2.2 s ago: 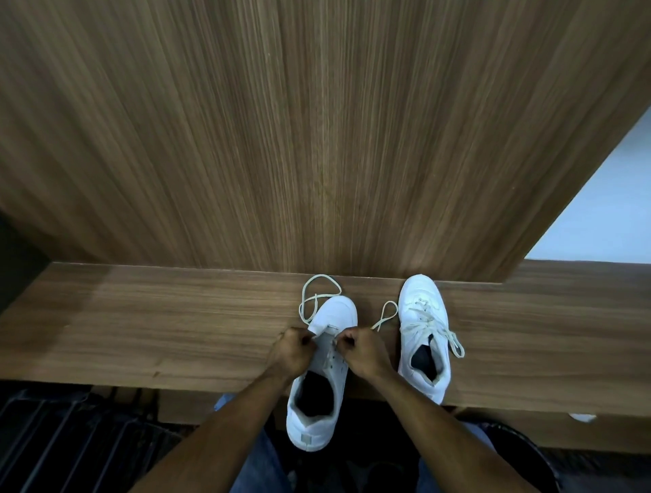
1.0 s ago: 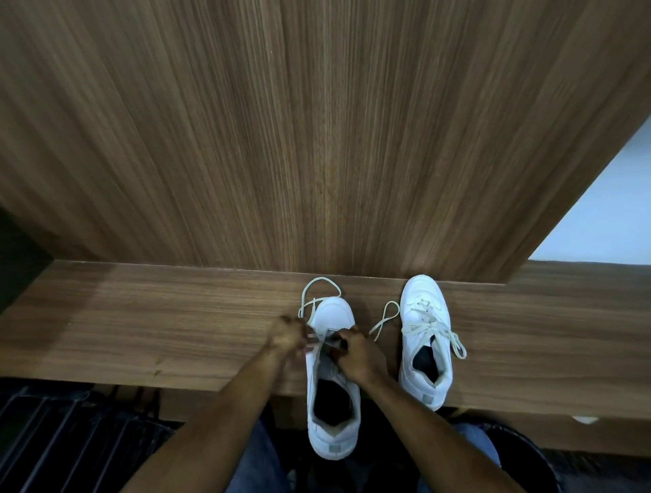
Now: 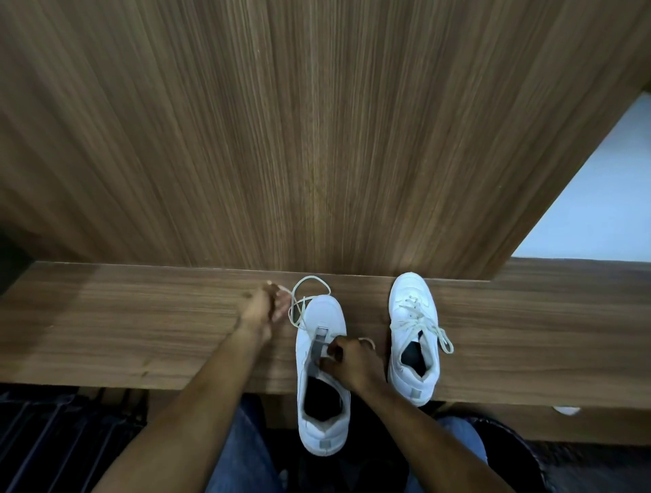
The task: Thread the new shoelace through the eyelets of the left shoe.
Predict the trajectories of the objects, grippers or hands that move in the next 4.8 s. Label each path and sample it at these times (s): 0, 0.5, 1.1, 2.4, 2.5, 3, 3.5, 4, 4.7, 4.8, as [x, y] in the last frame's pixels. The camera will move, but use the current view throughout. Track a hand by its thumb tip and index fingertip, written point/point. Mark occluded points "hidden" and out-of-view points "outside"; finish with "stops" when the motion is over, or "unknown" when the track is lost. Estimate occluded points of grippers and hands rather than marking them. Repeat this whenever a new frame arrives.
white shoelace: [296, 309] [290, 314] [285, 317] [257, 310] [258, 310] [265, 312] stops
left hand: [273, 287]/[278, 288] [314, 336]/[307, 350] [242, 277]/[241, 277] [327, 323]/[331, 323] [327, 333]/[331, 330] [328, 338]/[324, 339] [328, 338]/[324, 334] [318, 343]/[315, 326] [316, 340]/[310, 339] [318, 341]/[313, 342]
right hand: [318, 358]/[330, 351] [316, 360]/[328, 351] [315, 365]/[326, 352] [312, 382]/[328, 343] [317, 372]/[328, 342] [344, 353]/[331, 348] [342, 346]/[331, 342] [388, 297]/[383, 290] [357, 315]/[344, 317] [386, 285]/[379, 280]

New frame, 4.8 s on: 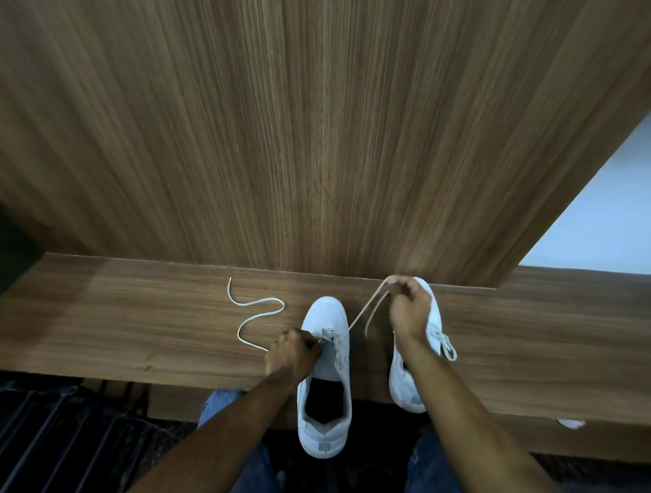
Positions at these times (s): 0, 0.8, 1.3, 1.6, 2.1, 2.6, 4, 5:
left hand: [320, 342]/[315, 343] [322, 342]/[318, 343] [313, 343]/[313, 341] [303, 335]/[298, 324] [347, 337]/[350, 336] [343, 322]/[341, 335] [327, 351]/[320, 346] [302, 354]/[309, 361]
right hand: [391, 288]/[383, 283] [396, 300]/[386, 293] [343, 348]/[344, 349] [363, 348]/[361, 343] [355, 313]/[356, 294] [378, 300]/[378, 286] [351, 341]/[336, 337] [325, 349]/[320, 348]

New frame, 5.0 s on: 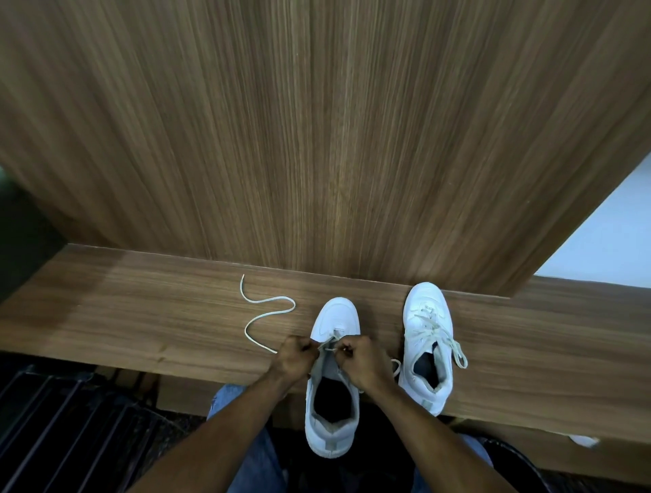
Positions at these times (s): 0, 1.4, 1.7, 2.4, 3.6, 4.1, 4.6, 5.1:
white shoelace: [277, 312] [286, 312] [309, 312] [271, 314] [300, 331] [301, 324] [311, 322] [310, 329]
left hand: [312, 353]/[319, 361] [326, 347]/[322, 354] [283, 282]/[285, 281] [309, 315]/[309, 315] [335, 297]/[326, 310] [329, 287]/[321, 298] [309, 299]/[297, 310] [329, 309]/[321, 318]
right hand: [335, 349]/[331, 348] [335, 356]/[348, 360] [331, 355]/[346, 356] [330, 359]/[349, 357] [340, 340]/[339, 326] [365, 316]/[366, 306] [410, 298]/[404, 299] [361, 319]/[352, 325]

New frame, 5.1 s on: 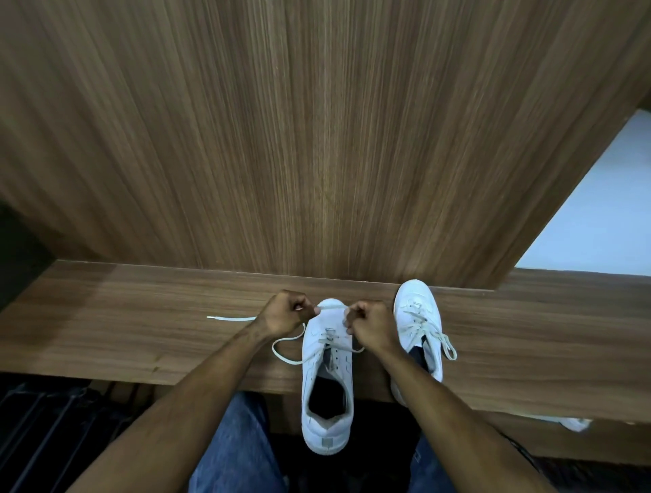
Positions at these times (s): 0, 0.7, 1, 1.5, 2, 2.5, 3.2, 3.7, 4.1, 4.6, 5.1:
white shoelace: [302, 329] [315, 331] [317, 340] [300, 319] [301, 318] [299, 317] [301, 320] [338, 337] [330, 339] stops
left hand: [320, 309]/[313, 318] [315, 296]/[319, 301] [326, 317]/[332, 320] [336, 351]/[337, 349] [335, 349]/[338, 345] [334, 343]/[333, 344] [328, 350]/[324, 350] [327, 351]/[325, 353] [328, 351]/[324, 356] [321, 345]/[319, 357] [309, 349]/[306, 342]
right hand: [351, 317]/[343, 323] [317, 375]/[333, 354] [337, 359]/[338, 354] [350, 362]/[334, 357] [354, 367]/[338, 361] [347, 351]/[340, 354] [355, 351]/[347, 343] [409, 285]/[401, 279] [346, 349]/[344, 346] [400, 315]/[395, 301] [359, 350]/[359, 344]

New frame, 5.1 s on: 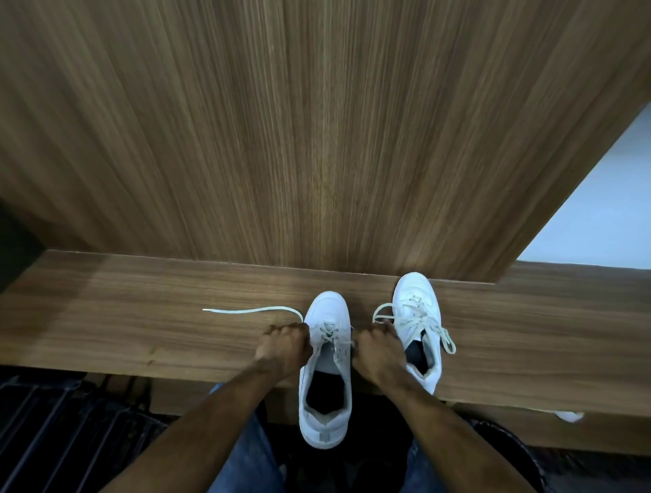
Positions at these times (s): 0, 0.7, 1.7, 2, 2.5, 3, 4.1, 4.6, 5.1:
white shoelace: [328, 331] [300, 321] [331, 325] [328, 319] [333, 335] [298, 323] [301, 321] [300, 323] [310, 336]
left hand: [307, 343]/[303, 335] [351, 332]/[355, 326] [327, 321]/[327, 326] [308, 322]/[307, 334] [330, 334]/[328, 337] [324, 353]/[320, 349] [297, 334]/[306, 333] [294, 325]/[299, 331] [295, 312]/[300, 314]
right hand: [357, 345]/[358, 338] [364, 302]/[359, 288] [363, 318]/[355, 318] [407, 312]/[401, 309] [361, 334]/[349, 329] [339, 342]/[335, 344] [325, 359]/[331, 352] [322, 367]/[345, 369] [321, 368]/[347, 371]

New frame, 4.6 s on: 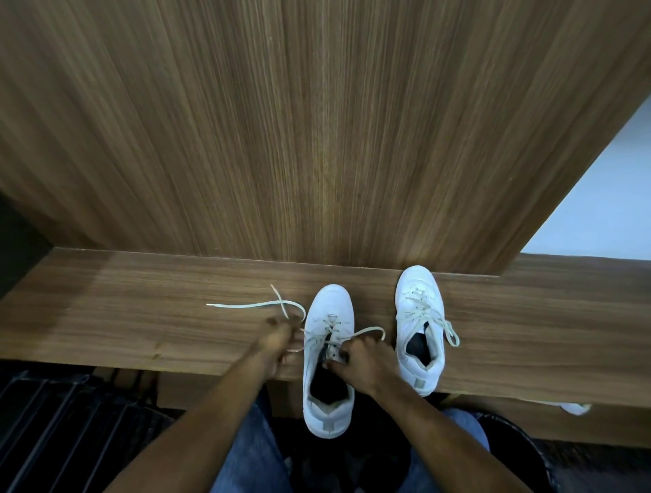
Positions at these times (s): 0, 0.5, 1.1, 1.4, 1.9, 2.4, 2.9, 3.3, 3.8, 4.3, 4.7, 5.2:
white shoelace: [303, 316] [313, 329] [289, 306] [293, 309] [286, 305] [284, 305] [310, 304] [313, 295] [319, 300] [302, 286] [333, 322] [337, 324]
left hand: [297, 318]/[302, 325] [298, 306]/[303, 307] [317, 343]/[318, 342] [268, 288]/[273, 282] [313, 332]/[314, 338] [309, 320]/[318, 320] [328, 262]/[330, 262] [283, 289]/[282, 295] [303, 299]/[296, 307] [295, 260]/[291, 256] [327, 342]/[330, 342] [332, 339]/[334, 336]
right hand: [325, 359]/[348, 361] [324, 361]/[350, 363] [327, 358]/[343, 357] [326, 359]/[350, 367] [324, 359]/[347, 365] [325, 359]/[344, 360] [350, 282]/[345, 288] [380, 307]/[379, 300] [367, 306]/[361, 312] [332, 339]/[335, 317] [334, 349]/[337, 347] [350, 348]/[334, 343]

